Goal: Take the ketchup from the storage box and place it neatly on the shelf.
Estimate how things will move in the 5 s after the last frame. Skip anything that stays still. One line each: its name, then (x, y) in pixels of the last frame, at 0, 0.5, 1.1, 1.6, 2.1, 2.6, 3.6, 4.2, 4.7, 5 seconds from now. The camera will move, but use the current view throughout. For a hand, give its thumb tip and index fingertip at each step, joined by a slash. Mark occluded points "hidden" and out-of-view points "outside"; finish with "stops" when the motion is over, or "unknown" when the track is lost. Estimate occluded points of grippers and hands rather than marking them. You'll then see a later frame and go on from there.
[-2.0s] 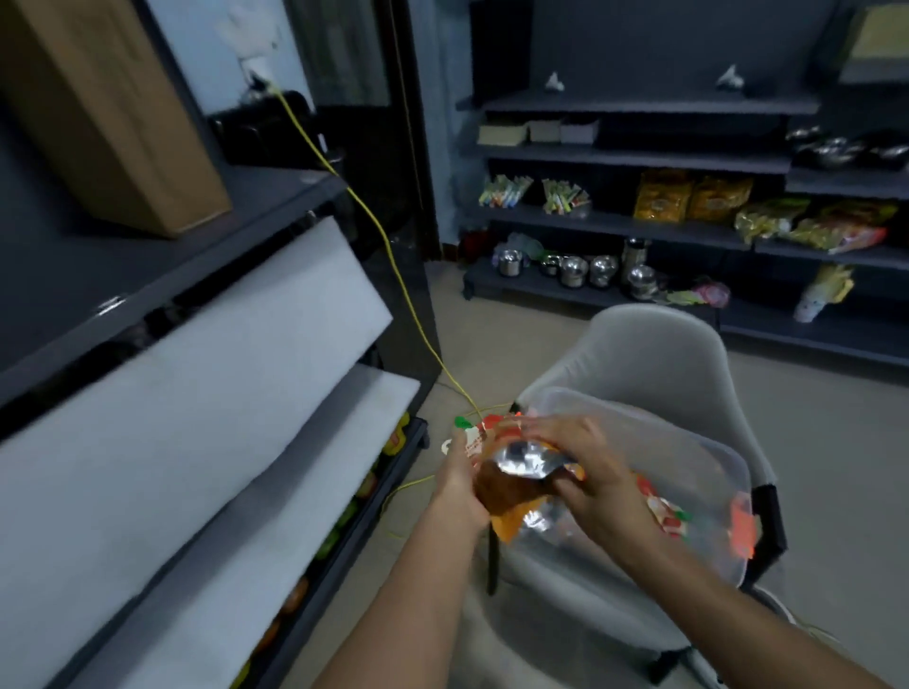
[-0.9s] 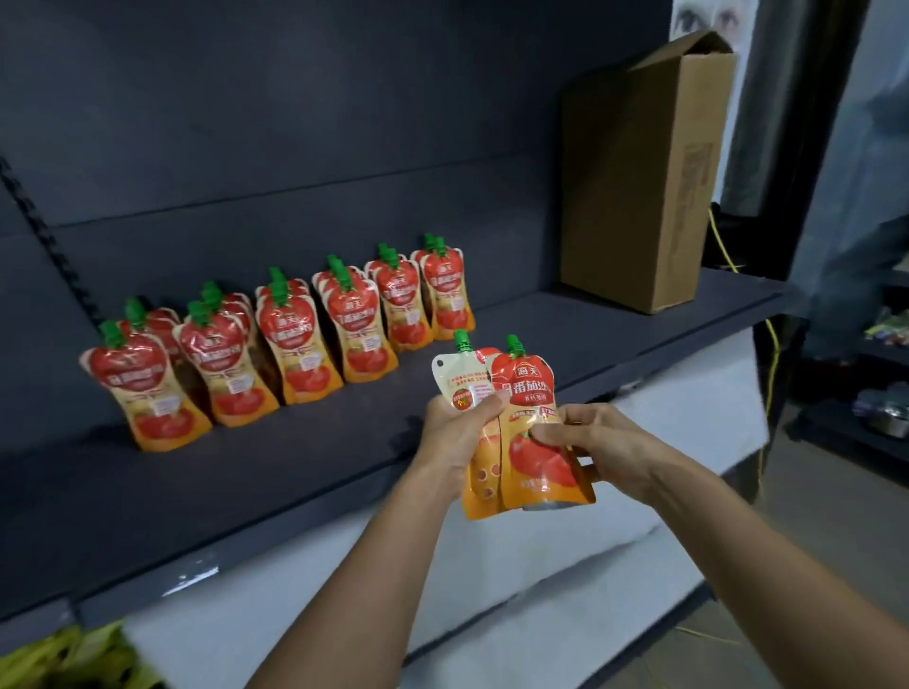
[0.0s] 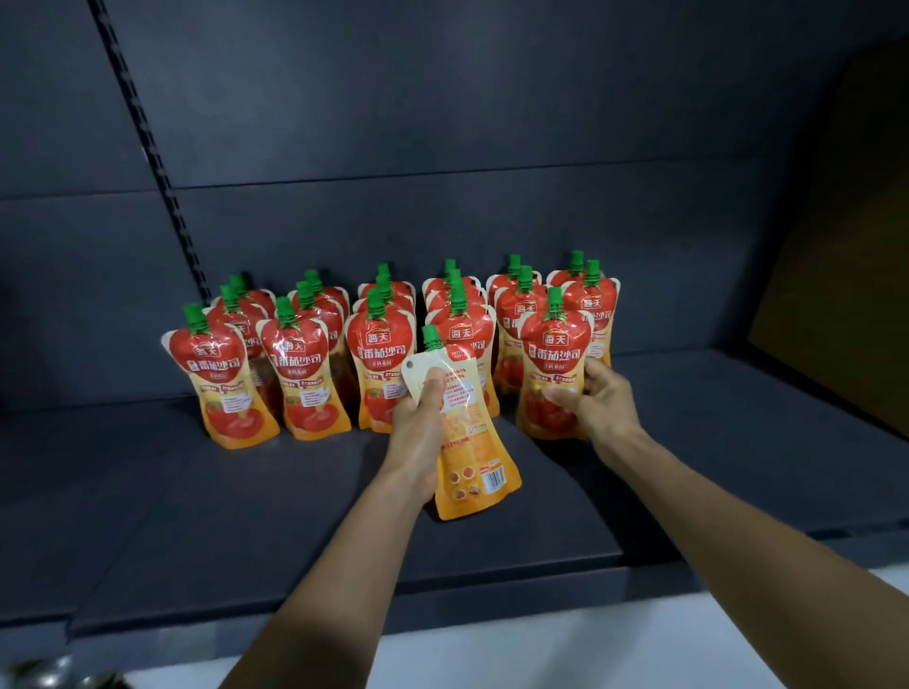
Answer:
red and orange ketchup pouch: (554, 372) (538, 360) (546, 356) stops
red and orange ketchup pouch: (462, 430) (460, 424) (514, 400) (545, 385) (643, 386) (614, 352) stops
left hand: (442, 369)/(460, 381) (434, 362)/(454, 373) (506, 339)/(489, 330) (518, 312)/(510, 326) (595, 289)/(571, 250) (557, 320)/(551, 275) (743, 574)/(724, 465) unknown
right hand: (542, 391)/(551, 364) (533, 380)/(550, 349) (517, 443)/(518, 418) (548, 430)/(578, 357) (625, 428)/(624, 408) (610, 392)/(604, 366) (787, 581)/(797, 535) unknown

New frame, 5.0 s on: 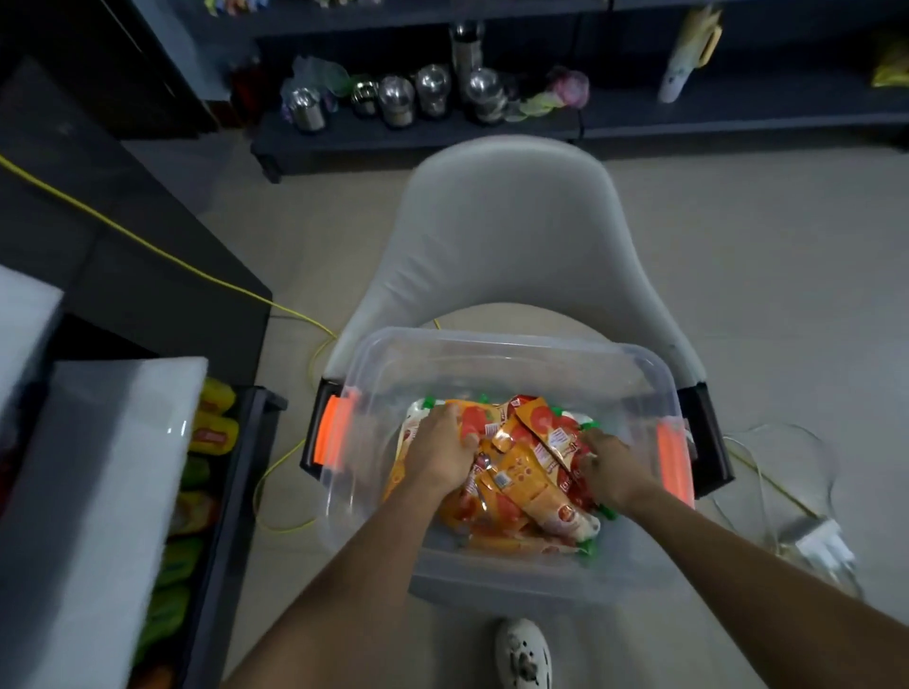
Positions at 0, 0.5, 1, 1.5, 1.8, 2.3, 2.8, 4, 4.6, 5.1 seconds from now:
red and orange ketchup pouch: (470, 429) (492, 426) (460, 438) (357, 558) outside hidden hidden hidden hidden hidden
red and orange ketchup pouch: (557, 433) (549, 429) (550, 419) (442, 597) outside hidden hidden hidden hidden hidden
left hand: (474, 428)/(461, 401) (492, 419)/(485, 399) (475, 456)/(458, 438) (365, 513)/(388, 513) outside unknown
right hand: (585, 457)/(576, 448) (541, 468)/(559, 421) (556, 439)/(556, 432) (451, 578)/(421, 527) outside unknown

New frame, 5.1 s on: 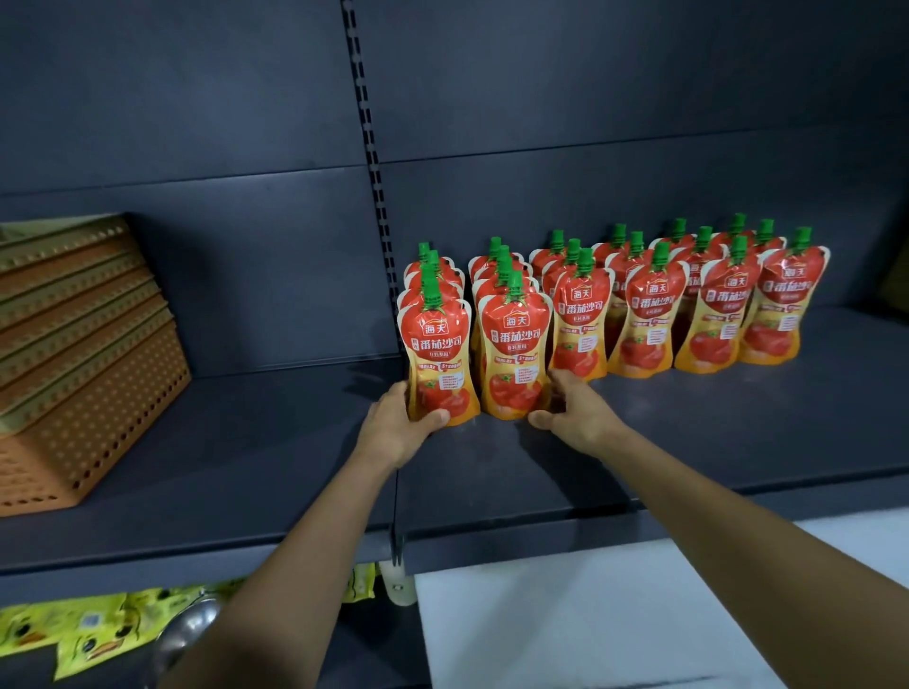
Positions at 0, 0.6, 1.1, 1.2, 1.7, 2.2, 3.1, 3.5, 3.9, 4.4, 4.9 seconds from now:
red and orange ketchup pouch: (513, 355) (536, 354) stops
left hand: (451, 411)/(421, 387) (832, 626)/(794, 547) outside outside unknown
right hand: (528, 414)/(540, 377) outside/(895, 597) outside unknown

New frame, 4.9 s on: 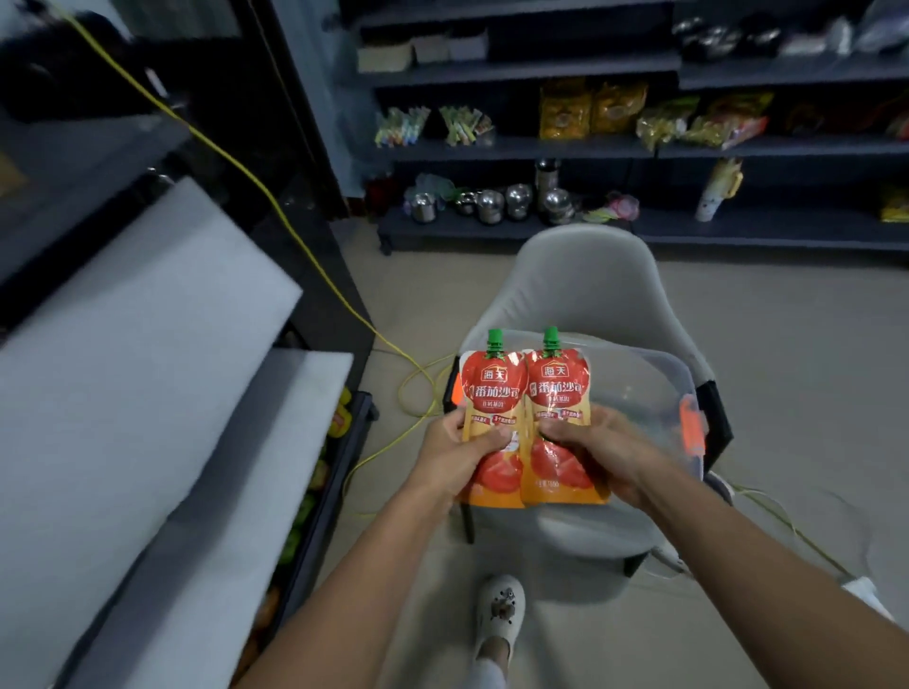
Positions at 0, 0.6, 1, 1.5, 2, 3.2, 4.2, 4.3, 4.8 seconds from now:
red and orange ketchup pouch: (493, 426) outside outside hidden hidden hidden hidden hidden hidden
red and orange ketchup pouch: (560, 425) (105, 537) outside outside outside outside hidden hidden hidden
left hand: (514, 437)/(504, 422) outside outside unknown
right hand: (537, 428)/(535, 414) (53, 577)/(95, 514) outside unknown

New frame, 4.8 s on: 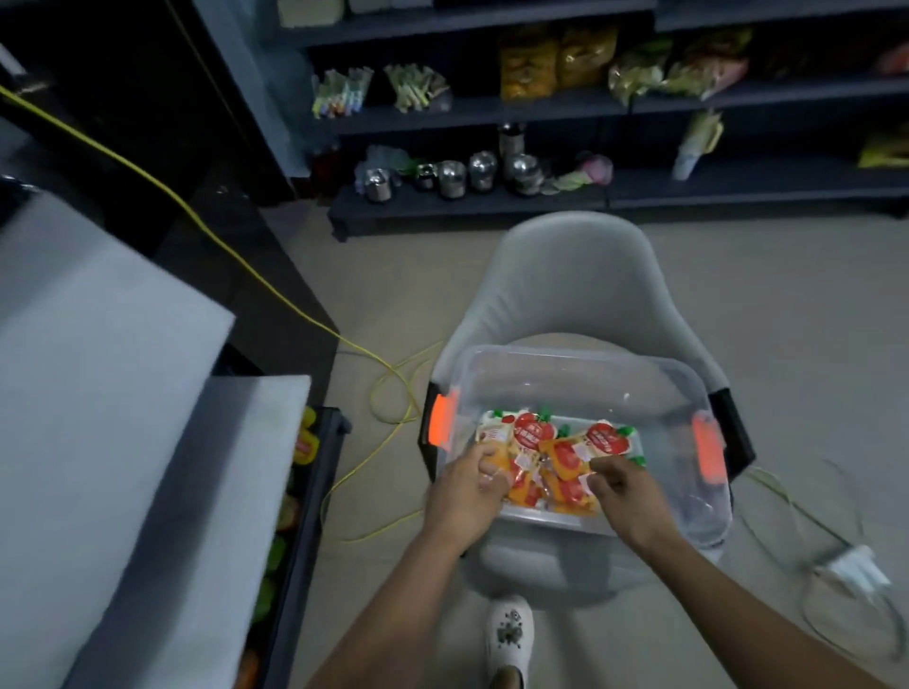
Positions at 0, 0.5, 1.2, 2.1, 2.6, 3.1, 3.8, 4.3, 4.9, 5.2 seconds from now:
red and orange ketchup pouch: (493, 443) (494, 434) (497, 429) outside hidden hidden hidden hidden hidden hidden
red and orange ketchup pouch: (585, 449) (581, 441) (581, 437) outside hidden hidden hidden hidden hidden hidden
left hand: (509, 481)/(501, 457) (521, 454)/(489, 429) (502, 443)/(503, 428) outside unknown
right hand: (592, 483)/(587, 473) (580, 452)/(590, 455) (581, 448)/(579, 450) outside unknown

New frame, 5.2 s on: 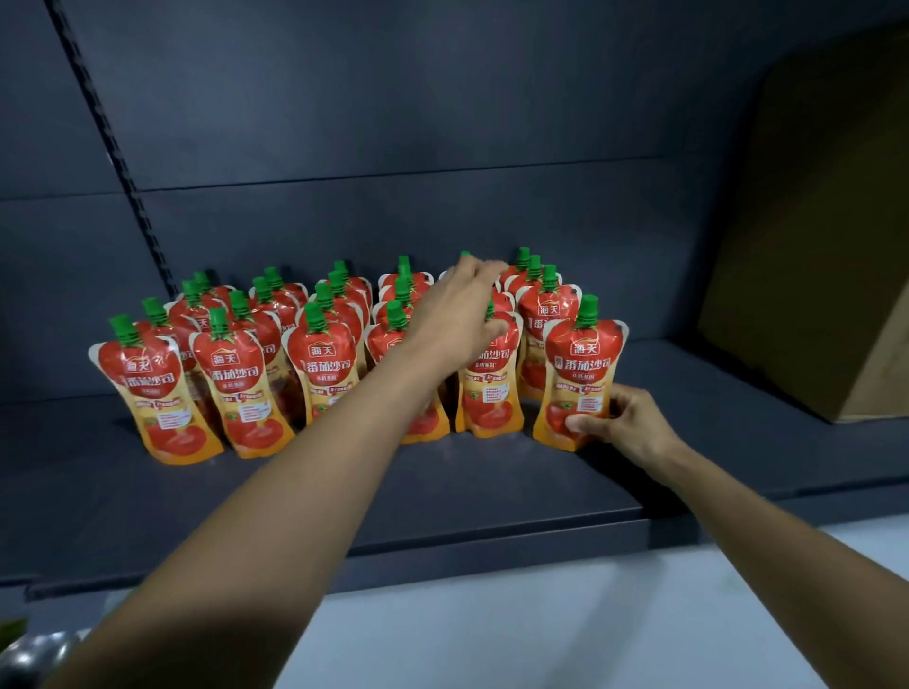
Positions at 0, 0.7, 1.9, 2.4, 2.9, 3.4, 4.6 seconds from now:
red and orange ketchup pouch: (579, 384) (560, 366) hidden hidden hidden hidden (616, 467)
left hand: (506, 318)/(502, 255) (496, 331)/(502, 287) outside unknown
right hand: (566, 424)/(567, 402) (553, 409)/(555, 380) unknown

